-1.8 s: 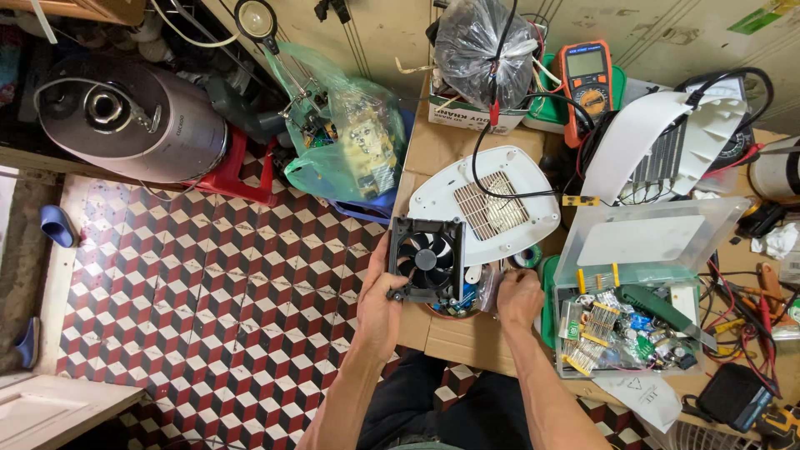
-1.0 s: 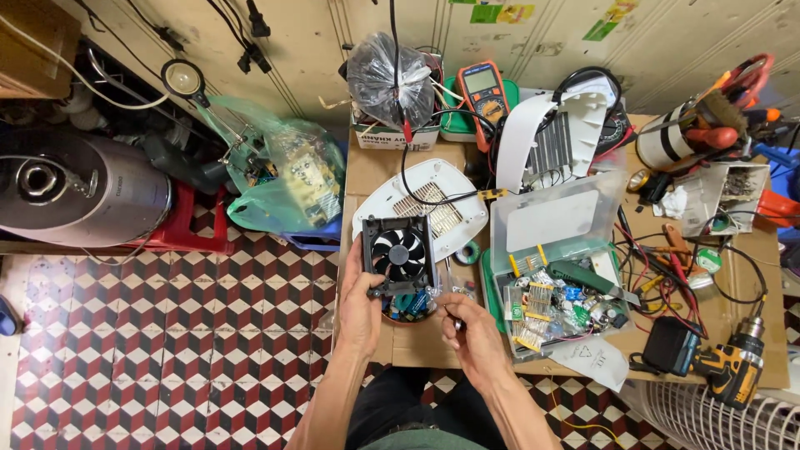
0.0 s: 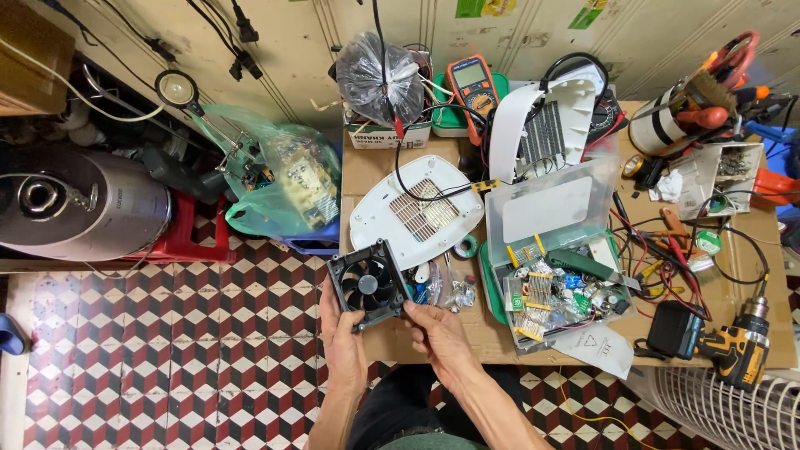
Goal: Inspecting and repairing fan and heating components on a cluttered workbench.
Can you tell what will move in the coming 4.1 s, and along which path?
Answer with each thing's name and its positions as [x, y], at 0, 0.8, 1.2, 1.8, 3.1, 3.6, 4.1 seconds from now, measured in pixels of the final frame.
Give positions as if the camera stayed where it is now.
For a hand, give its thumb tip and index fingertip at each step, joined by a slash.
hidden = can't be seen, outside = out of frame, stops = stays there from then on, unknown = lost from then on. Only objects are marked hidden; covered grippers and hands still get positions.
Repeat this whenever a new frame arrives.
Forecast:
black square cooling fan: [368, 284] [407, 275] [416, 268] [324, 289] [349, 225] [358, 213] [471, 228]
white vented plastic cover: [416, 211] [416, 211] [416, 211] [416, 211] [404, 197] [405, 193] [408, 190]
left hand: [356, 311]/[332, 275] [394, 293]/[372, 265] [405, 291]/[372, 268] [328, 317]/[329, 309] [346, 247]/[351, 242] [362, 230]/[360, 227] [472, 252]/[472, 247]
right hand: [408, 305]/[406, 317] [406, 314]/[406, 329] [420, 312]/[428, 332] [407, 310]/[400, 308] [442, 229]/[434, 225] [450, 234]/[452, 225] [594, 307]/[582, 312]

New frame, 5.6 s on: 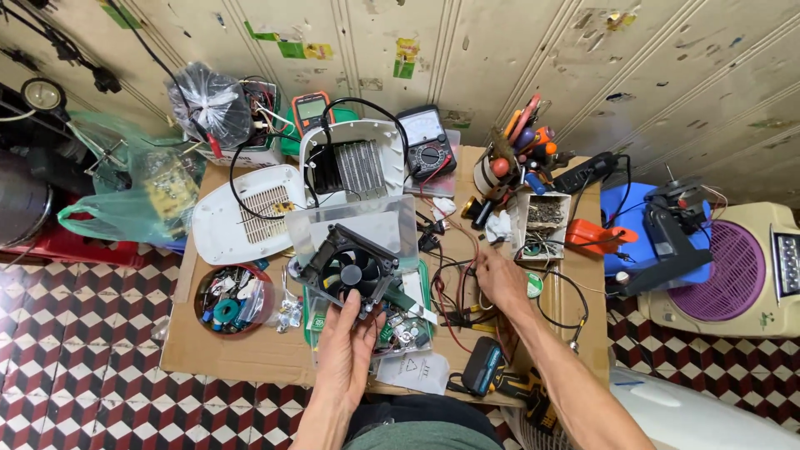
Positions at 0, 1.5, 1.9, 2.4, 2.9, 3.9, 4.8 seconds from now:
black square cooling fan: [350, 271] [316, 274] [310, 271] [298, 267] [254, 242] [264, 227] [223, 239]
gray cable: hidden [400, 299] [436, 307] [426, 295] [363, 275] [321, 257] [279, 247]
left hand: [352, 298]/[352, 284] [329, 315]/[310, 281] [324, 307]/[308, 278] [314, 300]/[295, 273] [244, 273]/[261, 252] [249, 252]/[267, 239] [193, 266]/[240, 257]
right hand: [481, 259]/[484, 256] [350, 309]/[348, 300] [365, 315]/[356, 307] [355, 309]/[347, 303] [299, 286]/[296, 282] [274, 272]/[280, 270] [251, 291]/[250, 289]

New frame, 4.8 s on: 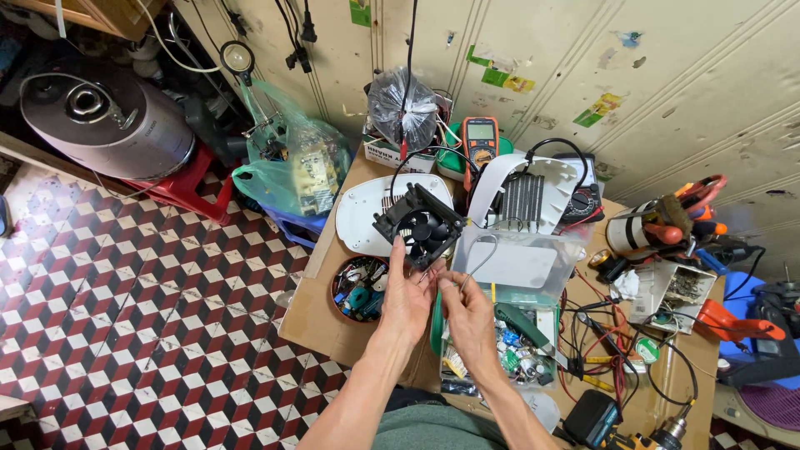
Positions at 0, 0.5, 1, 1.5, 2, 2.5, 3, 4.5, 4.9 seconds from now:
black square cooling fan: [420, 228] [364, 229] [369, 211] [405, 199] [382, 215] [474, 256] [554, 309] [550, 323] [546, 315]
gray cable: [481, 250] [402, 243] [403, 231] [435, 247] [434, 270] [597, 335] [633, 312] hidden hidden
left hand: [396, 245]/[422, 247] [351, 249]/[374, 252] [352, 228]/[377, 234] [395, 209]/[397, 213] [369, 228]/[378, 232] [452, 271]/[455, 258] [539, 323]/[519, 304] [547, 345]/[509, 313] [539, 365]/[512, 311]
right hand: [446, 284]/[438, 281] [374, 275]/[382, 275] [380, 260]/[383, 258] [427, 254]/[432, 257] [420, 293]/[421, 286] [592, 346]/[583, 351] [633, 334]/[621, 326] [635, 312]/[610, 326] [622, 316]/[576, 328]

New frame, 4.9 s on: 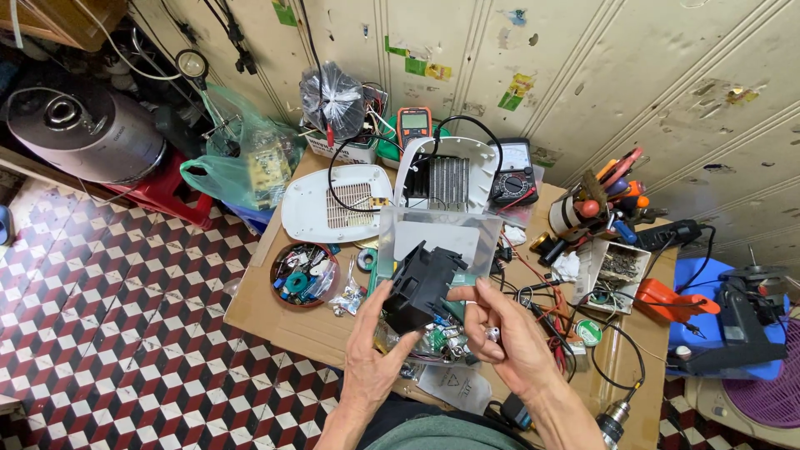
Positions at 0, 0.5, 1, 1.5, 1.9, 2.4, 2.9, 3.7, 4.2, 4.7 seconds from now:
black square cooling fan: [422, 286] [420, 292] [405, 286] [394, 273] [396, 277] [395, 278] [400, 284] [428, 275] hidden hidden
left hand: [417, 337]/[386, 282] [412, 342]/[384, 290] [410, 326]/[373, 289] [401, 313]/[396, 298] [383, 308]/[403, 308] [398, 317]/[388, 294] [401, 316]/[394, 300] [405, 325]/[410, 309] [440, 179]/[427, 172] [447, 181]/[434, 178]
right hand: [487, 281]/[451, 297] [450, 304]/[444, 309] [390, 342]/[398, 345] [414, 307]/[402, 294] [460, 281]/[448, 279] [441, 290]/[439, 288] [447, 288]/[445, 297] [470, 296]/[454, 288] unknown

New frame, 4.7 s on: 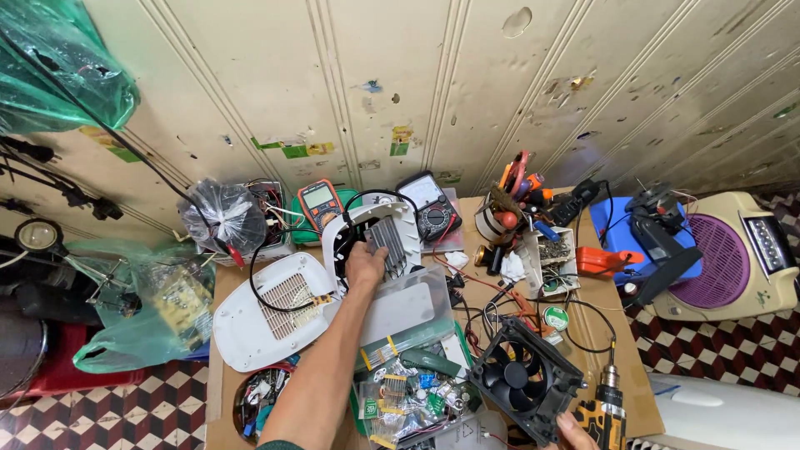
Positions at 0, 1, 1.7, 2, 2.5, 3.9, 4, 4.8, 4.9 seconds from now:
gray finned heating element: [388, 244] [300, 287] [323, 275] [319, 279] [313, 283] [310, 290] [306, 290] stops
green utility knife: [449, 364] [449, 364] [440, 365] [469, 354] [515, 301] stops
small clear zip bag of parts: [334, 406] [334, 406] [334, 406] [334, 406] [334, 406] [334, 406] [334, 406] [330, 414] [329, 423]
yellow-taped resistor strip: hidden [389, 361] [389, 361] [389, 361] [390, 358] [431, 361] stops
left hand: [386, 249]/[372, 250] [297, 303]/[295, 301] [316, 292]/[310, 287] [311, 292]/[306, 285] [308, 296]/[307, 297] [307, 303]/[305, 297] [303, 304]/[303, 298] stops

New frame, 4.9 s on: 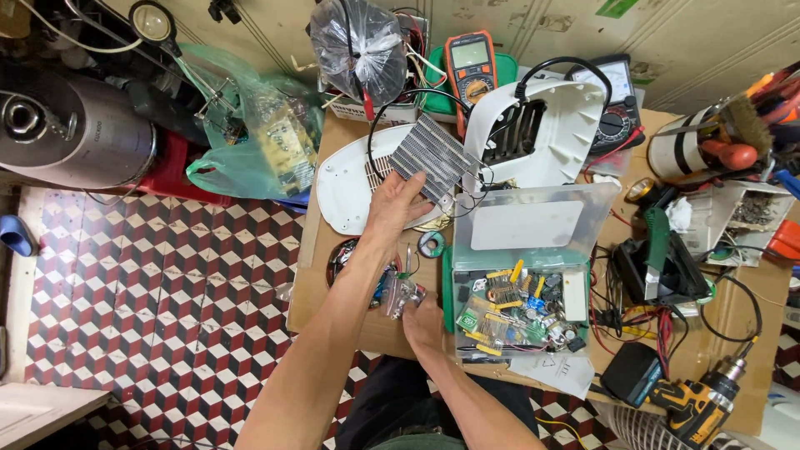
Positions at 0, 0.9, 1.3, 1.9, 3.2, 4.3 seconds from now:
gray finned heating element: [434, 157] [465, 229] stops
small clear zip bag of parts: [401, 295] [517, 297] [489, 287] [526, 320] [545, 331] [598, 313]
left hand: [421, 176]/[424, 171] [390, 226]/[387, 224] [495, 314]/[504, 299] [538, 348]/[527, 303] [527, 342]/[549, 321] [490, 305]/[489, 281]
right hand: [411, 300]/[423, 297] [532, 326]/[526, 327] [516, 338]/[507, 331] [557, 334]/[548, 323] [583, 335]/[568, 336] [600, 337]/[592, 335]

